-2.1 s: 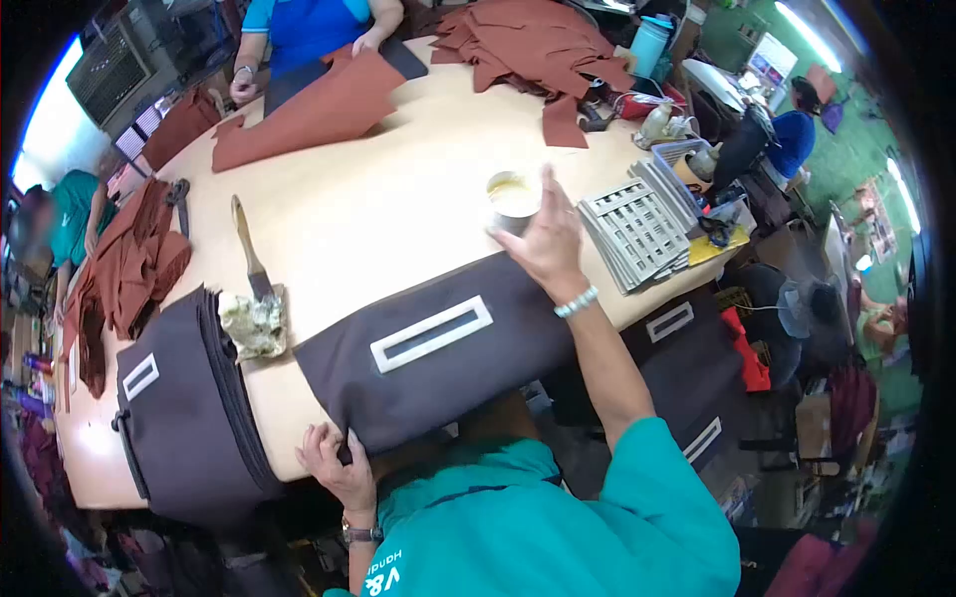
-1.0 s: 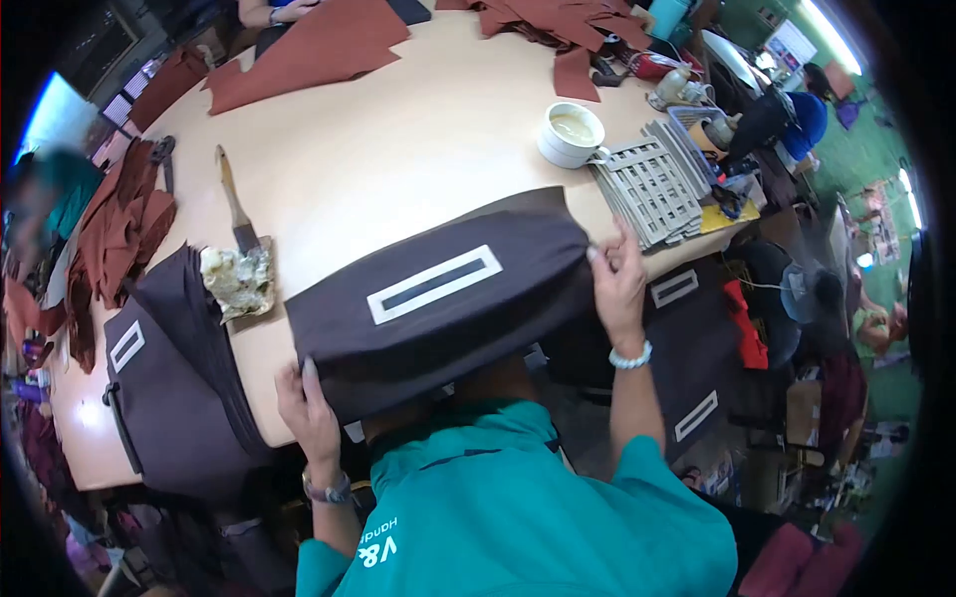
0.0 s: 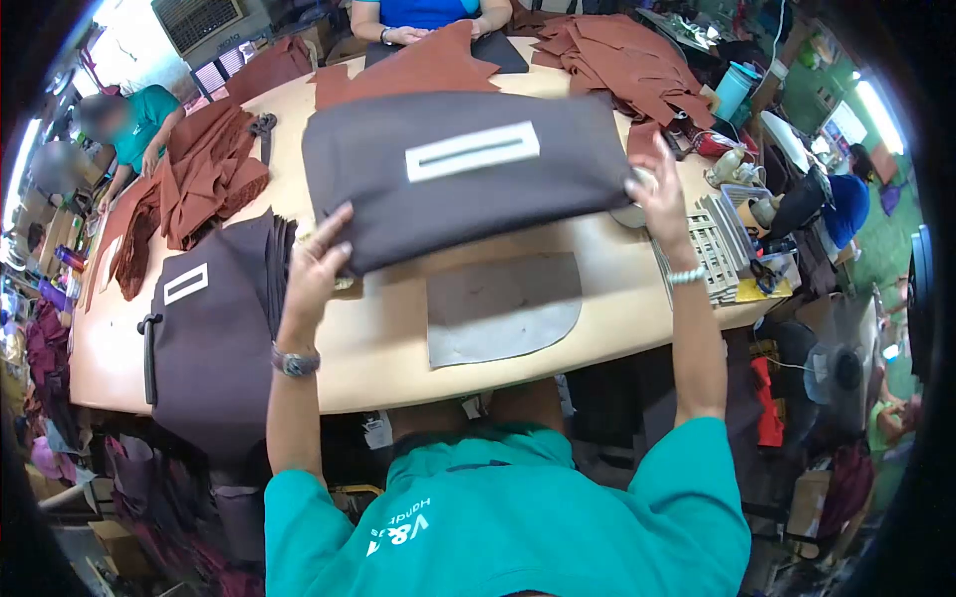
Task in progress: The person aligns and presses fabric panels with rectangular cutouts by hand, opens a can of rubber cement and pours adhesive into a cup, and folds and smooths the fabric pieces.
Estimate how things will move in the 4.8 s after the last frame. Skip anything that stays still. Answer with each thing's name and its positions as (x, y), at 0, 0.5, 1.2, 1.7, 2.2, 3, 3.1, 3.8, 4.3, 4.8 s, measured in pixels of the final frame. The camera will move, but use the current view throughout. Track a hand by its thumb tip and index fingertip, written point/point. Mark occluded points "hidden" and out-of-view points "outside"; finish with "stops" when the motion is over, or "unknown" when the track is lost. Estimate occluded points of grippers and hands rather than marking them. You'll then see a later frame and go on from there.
dark fabric panel with rectangular frame: (471, 179) (489, 291) (488, 286) (468, 249) (471, 226) (465, 215) (463, 213) (460, 212) (460, 209) (450, 190)
left hand: (346, 250)/(350, 209) (395, 328)/(390, 294) (433, 236)/(431, 212) (383, 227)/(361, 192) (372, 203)/(365, 171) (364, 197)/(354, 175) (363, 199)/(354, 176) (358, 198)/(353, 184) (396, 187)/(393, 156) (503, 245)/(490, 204)
right hand: (631, 184)/(656, 136) (625, 282)/(656, 239) (658, 260)/(683, 214) (576, 172)/(571, 126) (557, 153)/(566, 108) (530, 127)/(537, 86) (528, 125)/(534, 85) (516, 119)/(527, 81) (514, 119)/(533, 86) (497, 157)/(514, 118)

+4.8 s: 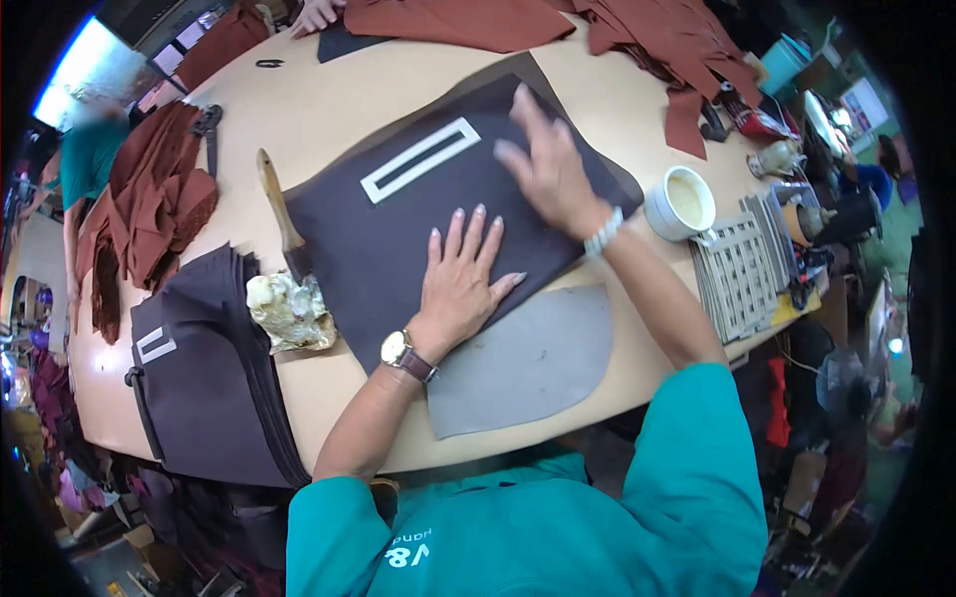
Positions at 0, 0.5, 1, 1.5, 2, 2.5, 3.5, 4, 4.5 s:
dark fabric panel with rectangular frame: (441, 209) (463, 223) (464, 252) (454, 261) (460, 304) (469, 456) (498, 431) (463, 437) (495, 400)
left hand: (516, 278)/(497, 221) (523, 288)/(496, 221) (587, 261)/(585, 229) (558, 262)/(558, 228) (349, 378)/(345, 346) (295, 416)/(291, 390) (410, 468)/(402, 434) (416, 493)/(416, 444) (402, 440)/(394, 409)
right hand: (505, 158)/(528, 99) (580, 285)/(614, 226) (619, 232)/(660, 195) (634, 240)/(662, 187) (632, 235)/(653, 186) (702, 251)/(718, 215) (544, 407)/(507, 398) (492, 237)/(438, 213) (639, 281)/(682, 247)

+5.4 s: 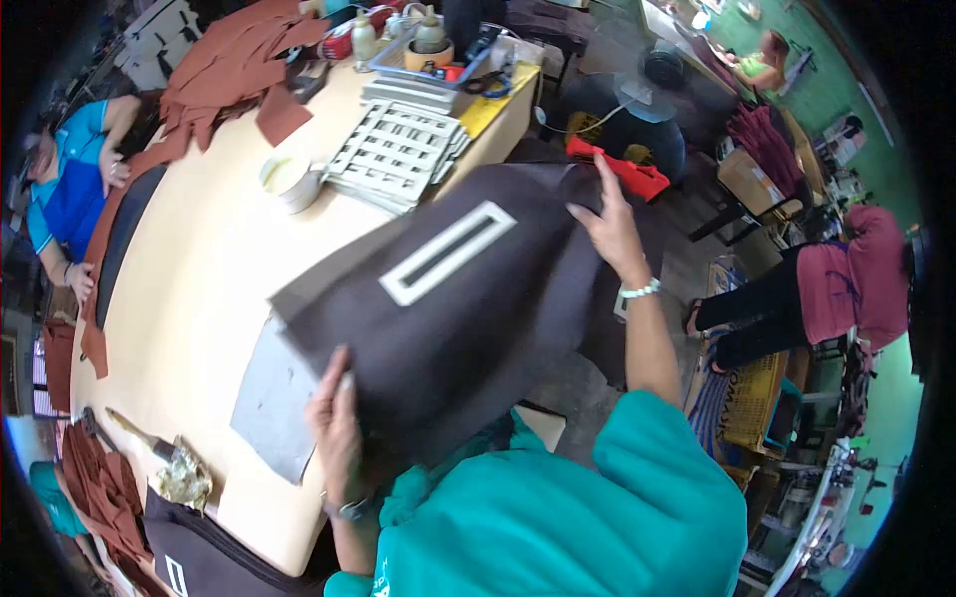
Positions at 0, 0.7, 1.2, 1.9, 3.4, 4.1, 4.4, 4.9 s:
dark fabric panel with rectangular frame: (448, 313) (575, 265) (573, 254) (534, 281) stops
dark fabric panel with rectangular frame: (209, 564) (209, 564) (209, 564) (209, 564) (210, 584) stops
brush on glue-caked rest: (176, 467) (176, 467) (176, 467) (176, 467) (160, 452) (301, 86) (315, 96) (320, 101)
left hand: (356, 387)/(340, 351) (528, 323)/(517, 288) (541, 326)/(528, 301) (302, 412)/(275, 394) (182, 534)/(183, 540) (184, 535)/(185, 539) (181, 537)/(183, 542) (197, 551)/(198, 553)
right hand: (573, 210)/(599, 156) (612, 191)/(615, 155) (590, 177)/(597, 146) (341, 298)/(333, 240) (159, 473)/(121, 398) (284, 98)/(293, 30) (295, 110)/(313, 43) (293, 147)/(304, 83)

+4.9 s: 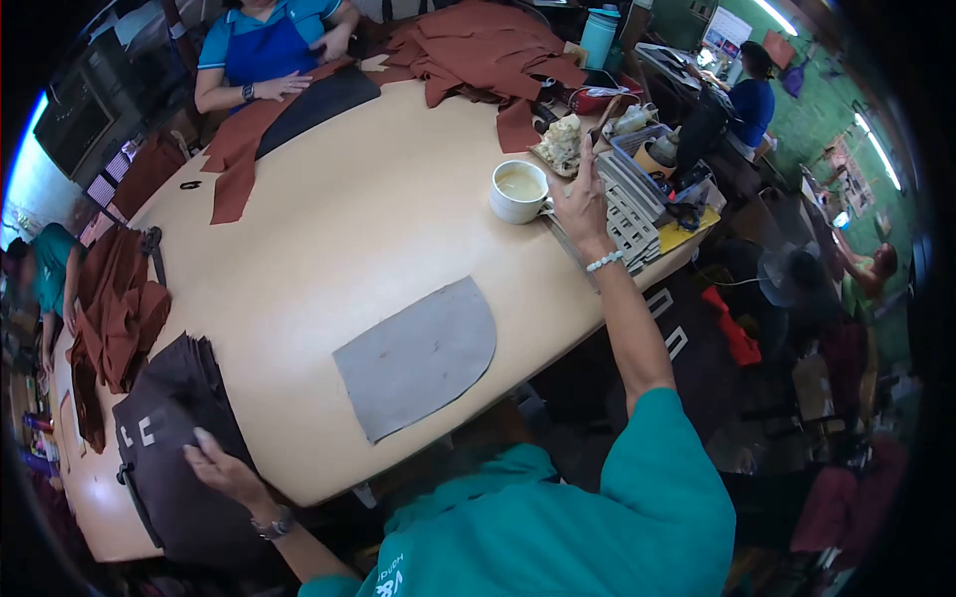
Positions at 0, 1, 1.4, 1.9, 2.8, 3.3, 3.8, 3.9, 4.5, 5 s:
dark fabric panel with rectangular frame: (187, 463) (283, 438) (280, 433) (286, 439) (325, 441) (383, 365) (409, 364) (410, 360) (405, 360) (403, 364)
small plastic glue bottle: (630, 121) (635, 82) (597, 113) stops
left hand: (206, 436)/(200, 436) (385, 422)/(377, 416) (392, 407)/(385, 404) (388, 411)/(385, 411) (416, 378)/(415, 385) (363, 397)/(326, 372) (392, 420)/(350, 394) stops
right hand: (553, 175)/(593, 135) (638, 62)/(668, 56) (591, 98)/(609, 69) (560, 150)/(574, 113) (430, 378)/(447, 308) (485, 250)/(492, 207) (578, 280)/(600, 251) (582, 281)/(599, 253) (537, 203)/(550, 163) (504, 199)/(522, 168)

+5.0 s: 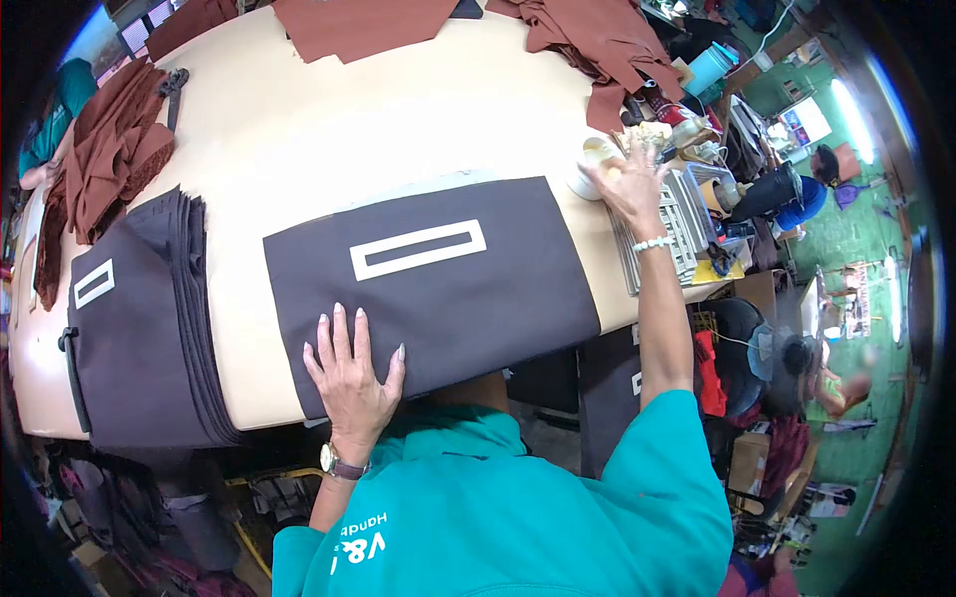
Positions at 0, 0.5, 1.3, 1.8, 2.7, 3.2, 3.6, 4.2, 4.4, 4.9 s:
dark fabric panel with rectangular frame: (430, 295) (426, 298) (411, 300) (419, 302) (408, 311) (408, 313) (439, 307) (437, 316) (439, 310) (419, 310)
right hand: (588, 170)/(612, 149) (592, 230)/(575, 210) (488, 270)/(485, 229) (491, 265)/(469, 224) (383, 287)/(355, 246) (553, 275)/(568, 228) (605, 340)/(654, 320) (587, 336)/(639, 320) (585, 337)/(629, 320) (599, 287)/(634, 260)

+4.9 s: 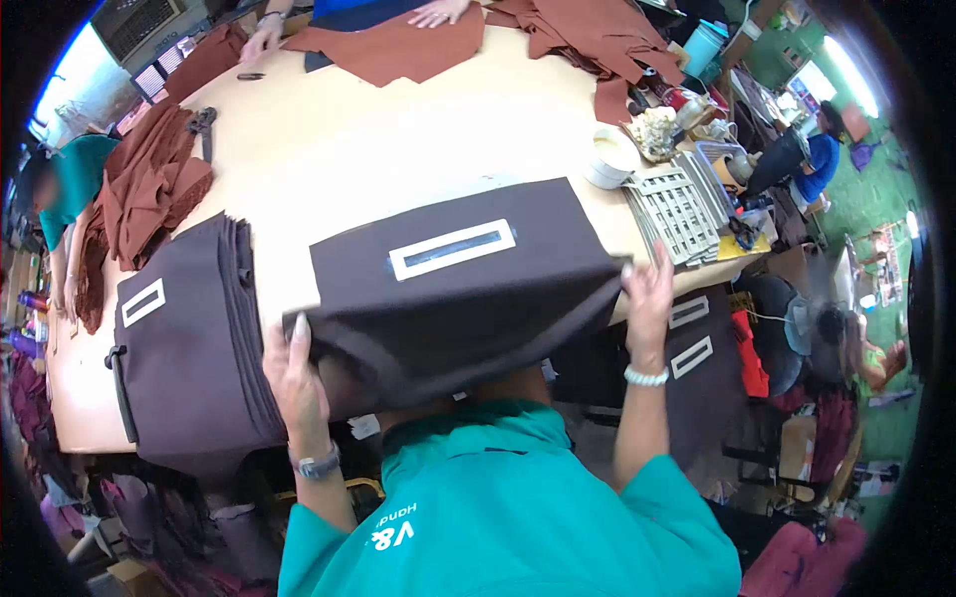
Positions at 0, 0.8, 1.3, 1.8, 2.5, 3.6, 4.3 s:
dark fabric panel with rectangular frame: (456, 296) (393, 88) (448, 270) (442, 258) (436, 247) (452, 259) (439, 255)
left hand: (302, 322)/(295, 295) (220, 209)/(214, 170) (345, 379)/(341, 343) (310, 249)/(307, 222) (303, 227)/(295, 204) (446, 386)/(429, 337) (333, 306)/(302, 313)
right hand: (622, 265)/(652, 237) (606, 67)/(628, 33) (604, 288)/(636, 235) (559, 188)/(582, 138) (540, 160)/(582, 114) (588, 299)/(621, 266) (564, 218)/(608, 188)

